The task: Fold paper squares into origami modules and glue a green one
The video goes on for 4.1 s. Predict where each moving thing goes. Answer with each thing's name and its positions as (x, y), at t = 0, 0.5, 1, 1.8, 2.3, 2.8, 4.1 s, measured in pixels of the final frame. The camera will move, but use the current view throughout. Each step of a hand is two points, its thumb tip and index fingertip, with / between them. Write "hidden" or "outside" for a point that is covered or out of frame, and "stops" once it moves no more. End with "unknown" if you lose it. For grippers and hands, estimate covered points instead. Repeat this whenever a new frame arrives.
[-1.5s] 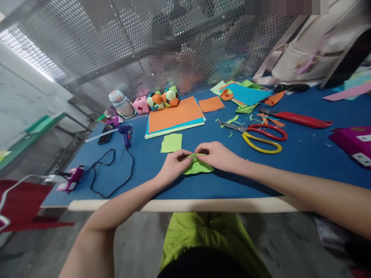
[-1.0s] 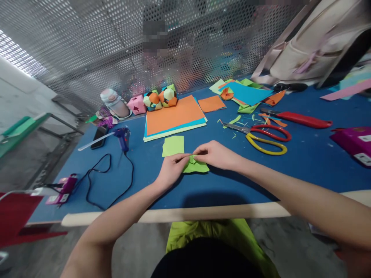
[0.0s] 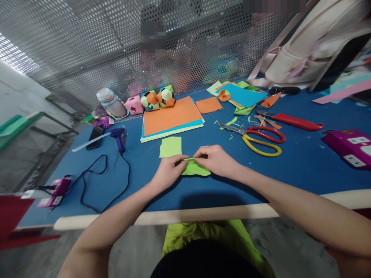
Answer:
creased green origami paper: (194, 168) (194, 168) (195, 172) (193, 174) (193, 175) (191, 161) (194, 164)
left hand: (187, 162)/(191, 159) (183, 163)/(191, 159) (186, 164)/(191, 168) (189, 164)/(192, 167) (188, 167)/(190, 171) (184, 158)/(182, 160) (187, 156)/(190, 155)
right hand: (197, 160)/(193, 163) (197, 160)/(193, 164) (196, 162)/(192, 166) (194, 162)/(185, 155) (197, 164)/(183, 160) (192, 158)/(187, 148) (196, 157)/(191, 156)

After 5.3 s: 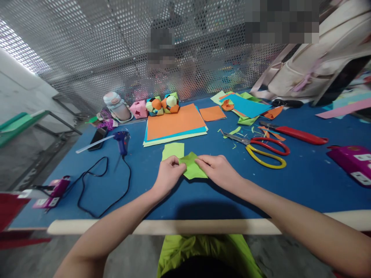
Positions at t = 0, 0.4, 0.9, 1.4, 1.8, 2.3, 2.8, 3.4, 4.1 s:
creased green origami paper: (193, 167) (193, 169) (194, 174) (193, 171) (193, 171) (196, 179) (196, 179) (195, 177) (195, 181)
left hand: (183, 167)/(181, 170) (185, 168)/(181, 171) (186, 169)/(181, 172) (185, 169)/(181, 172) (183, 169)/(181, 171) (187, 173)/(183, 175) (186, 171)/(182, 174) (186, 173)/(182, 176) (187, 175)/(182, 177)
right hand: (197, 161)/(196, 169) (195, 164)/(193, 162) (200, 167)/(190, 168) (195, 168)/(188, 166) (196, 174)/(188, 162) (196, 167)/(192, 169) (201, 170)/(188, 168) (192, 170)/(191, 169) (193, 170)/(188, 164)

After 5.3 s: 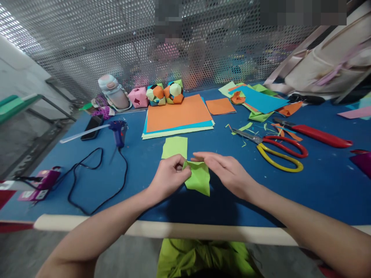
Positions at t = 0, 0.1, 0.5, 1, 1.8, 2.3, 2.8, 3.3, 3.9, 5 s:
creased green origami paper: (198, 177) (198, 176) (198, 180) (200, 180) (202, 180) (199, 180) (200, 180) (200, 182) (202, 186) (201, 179)
left hand: (185, 169)/(184, 172) (185, 169)/(184, 173) (187, 171)/(186, 174) (187, 173)/(186, 176) (192, 172)/(191, 177) (189, 171)/(186, 175) (191, 171)/(185, 175) (192, 173)/(187, 177) (192, 175)/(186, 180) (191, 171)/(190, 174)
right hand: (203, 161)/(191, 159) (203, 157)/(191, 162) (196, 171)/(191, 171) (198, 170)/(196, 175) (199, 170)/(198, 172) (195, 170)/(193, 169) (197, 170)/(193, 171) (195, 171)/(195, 173) (196, 171)/(195, 175) (196, 169)/(201, 175)

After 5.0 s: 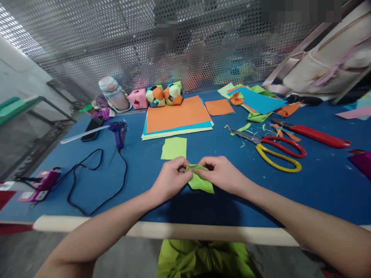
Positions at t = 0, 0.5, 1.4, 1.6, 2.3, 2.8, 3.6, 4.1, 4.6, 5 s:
creased green origami paper: (200, 179) (201, 179) (204, 182) (204, 182) (203, 180) (203, 178) (200, 167) (193, 165) (195, 169) (194, 171)
left hand: (190, 172)/(189, 174) (195, 170)/(194, 172) (194, 169)/(197, 175) (193, 169)/(195, 176) (193, 173)/(194, 177) (193, 169)/(191, 176) (195, 171)/(192, 168) (197, 166)/(193, 163) (201, 172)/(197, 167) (203, 170)/(195, 167)
right hand: (195, 169)/(200, 176) (198, 169)/(203, 175) (201, 172)/(205, 179) (200, 172)/(203, 177) (204, 174)/(201, 177) (202, 168)/(196, 170) (202, 166)/(195, 154) (201, 162)/(201, 162) (199, 162)/(200, 165) (204, 167)/(194, 169)

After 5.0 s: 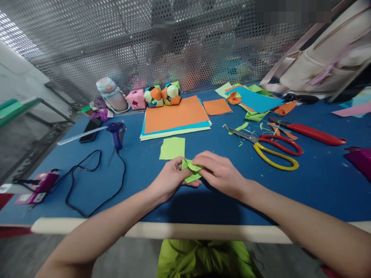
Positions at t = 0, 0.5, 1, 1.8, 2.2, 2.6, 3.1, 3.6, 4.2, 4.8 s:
left hand: (200, 170)/(193, 166) (196, 171)/(192, 166) (195, 172)/(193, 167) (200, 172)/(192, 172) (199, 171)/(193, 173) (199, 171)/(193, 173) (200, 170)/(192, 174) (196, 168)/(191, 169) (185, 157)/(185, 163) (190, 166)/(191, 170)
right hand: (201, 166)/(192, 169) (197, 164)/(192, 164) (198, 162)/(193, 164) (193, 166)/(190, 169) (195, 164)/(191, 169) (196, 164)/(192, 169) (195, 166)/(193, 170) (196, 164)/(196, 170) (196, 166)/(194, 171) (196, 169)/(193, 172)

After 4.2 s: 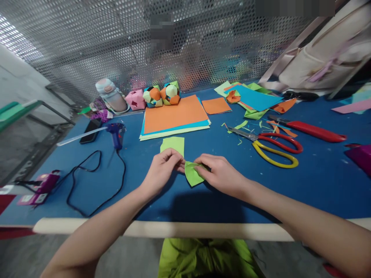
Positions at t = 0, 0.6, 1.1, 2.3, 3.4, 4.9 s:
left hand: (184, 156)/(184, 163) (189, 165)/(190, 169) (189, 169)/(190, 173) (188, 164)/(188, 167) (191, 165)/(192, 173) (188, 166)/(186, 169)

